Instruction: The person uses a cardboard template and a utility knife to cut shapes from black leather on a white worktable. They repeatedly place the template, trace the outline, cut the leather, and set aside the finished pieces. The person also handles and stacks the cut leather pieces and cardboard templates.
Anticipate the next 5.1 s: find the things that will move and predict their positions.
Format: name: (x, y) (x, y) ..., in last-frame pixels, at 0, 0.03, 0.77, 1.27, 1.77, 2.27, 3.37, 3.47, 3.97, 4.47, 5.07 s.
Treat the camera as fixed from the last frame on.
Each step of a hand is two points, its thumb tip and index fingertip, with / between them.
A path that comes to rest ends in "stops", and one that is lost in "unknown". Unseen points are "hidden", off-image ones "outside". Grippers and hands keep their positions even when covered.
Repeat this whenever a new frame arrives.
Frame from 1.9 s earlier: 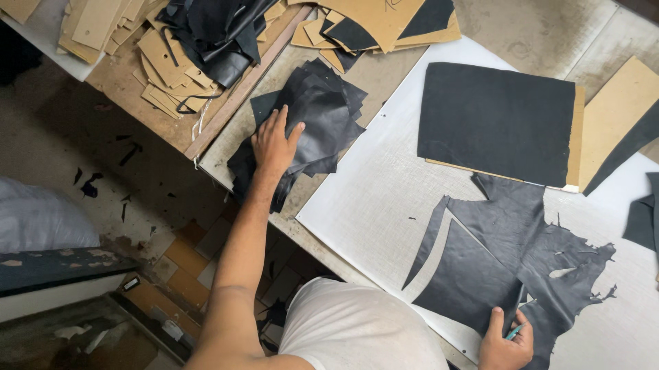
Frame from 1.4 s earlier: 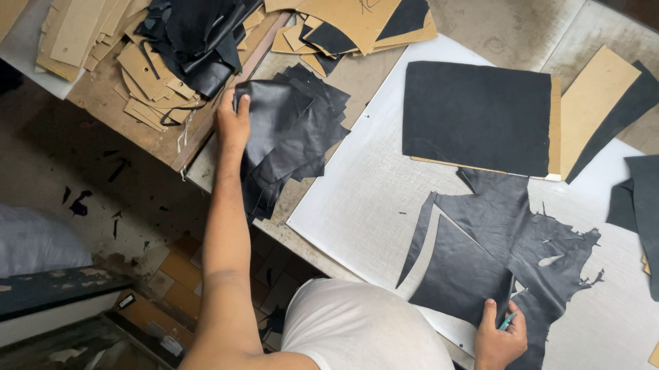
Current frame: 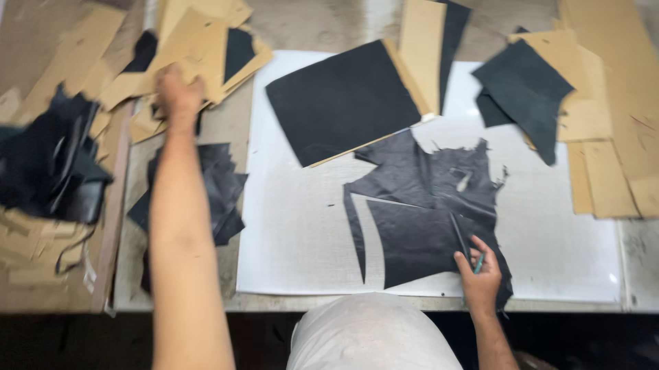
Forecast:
teal utility knife: (478, 264) (479, 263) (487, 252) (506, 304) (531, 304) (497, 238) (573, 239) (553, 240) (530, 216) (523, 227) outside
small cardboard template marked XL: (196, 57) (194, 52) (272, 75) (420, 263) (347, 79) (354, 87) stops
cut black leather panel: (412, 242) (412, 242) (412, 242) (441, 224) (361, 89) stops
left hand: (205, 71)/(180, 55) (208, 73)/(180, 57) (260, 97)/(238, 83) (412, 247)/(408, 220) (364, 149)/(369, 124) (461, 240)/(455, 199) (456, 186)/(453, 180) (413, 154)/(409, 141) (396, 184)/(393, 174) (422, 211)/(419, 190) (406, 196)/(423, 180)
right hand: (456, 253)/(471, 237) (457, 253)/(471, 237) (464, 247)/(469, 241) (497, 275)/(500, 265) (519, 292)/(518, 282) (494, 242)/(494, 229) (536, 231)/(536, 222) (524, 232)/(521, 224) (505, 215)/(513, 206) (520, 237)/(524, 220) outside

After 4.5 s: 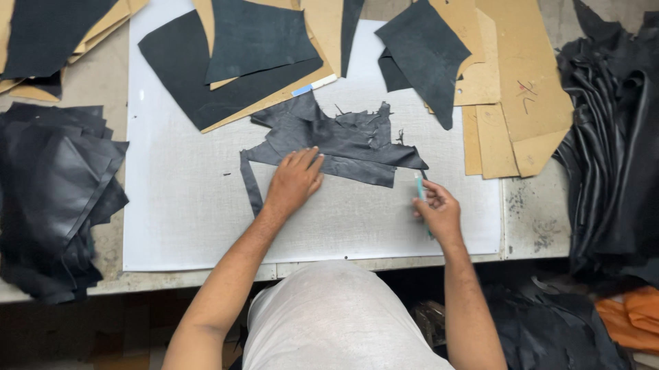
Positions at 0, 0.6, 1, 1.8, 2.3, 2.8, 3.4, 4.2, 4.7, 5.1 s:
teal utility knife: (420, 189) (542, 266) (544, 267) (472, 232) (461, 221) (449, 210) (479, 166) (479, 183) stops
ragged black leather remnant with hole: (332, 139) (325, 139) (287, 159) (147, 254) outside outside stops
thin black leather strip: (250, 185) (250, 185) (250, 185) (250, 185) (250, 185) (250, 185) (310, 201) hidden hidden hidden
left hand: (325, 178)/(321, 156) (303, 162)/(317, 145) (244, 177)/(260, 149) (131, 241)/(131, 219) outside outside (312, 225)/(323, 206) unknown
right hand: (419, 199)/(424, 183) (546, 247)/(546, 249) (545, 249)/(545, 259) (486, 225)/(486, 214) unknown

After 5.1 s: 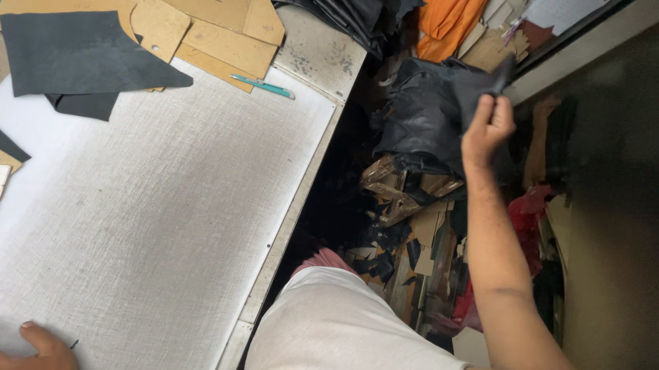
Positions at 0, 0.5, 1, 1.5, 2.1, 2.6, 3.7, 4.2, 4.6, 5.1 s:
arch-shaped black leather scrap: (479, 98) (134, 279) (139, 279) (185, 210) (157, 201) (153, 202) (171, 212) (173, 208) (178, 209) (176, 223)
right hand: (479, 97)/(474, 109) (205, 278)/(180, 269) (173, 272)/(168, 263) (143, 163)/(109, 176) (245, 119)/(240, 105) (258, 167)/(249, 150) (279, 194)/(273, 190) (277, 191)/(274, 189) (278, 191)/(273, 188) (276, 200)/(272, 195)

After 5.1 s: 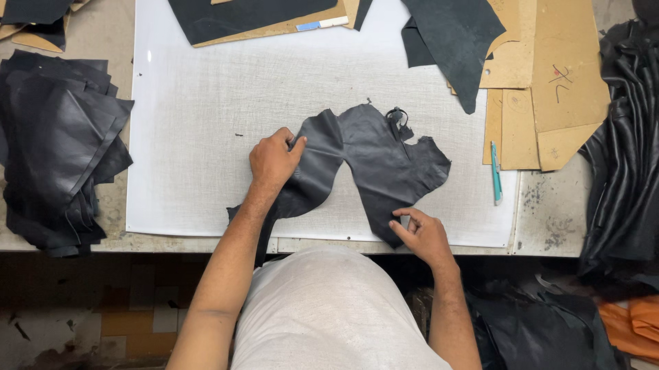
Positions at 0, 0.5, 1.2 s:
arch-shaped black leather scrap: (345, 152) (317, 146) (314, 186)
left hand: (302, 139)/(290, 147) (271, 156)/(256, 147) (286, 222)/(277, 174)
right hand: (393, 226)/(395, 219) (381, 224)/(383, 215) (300, 214)/(285, 202)

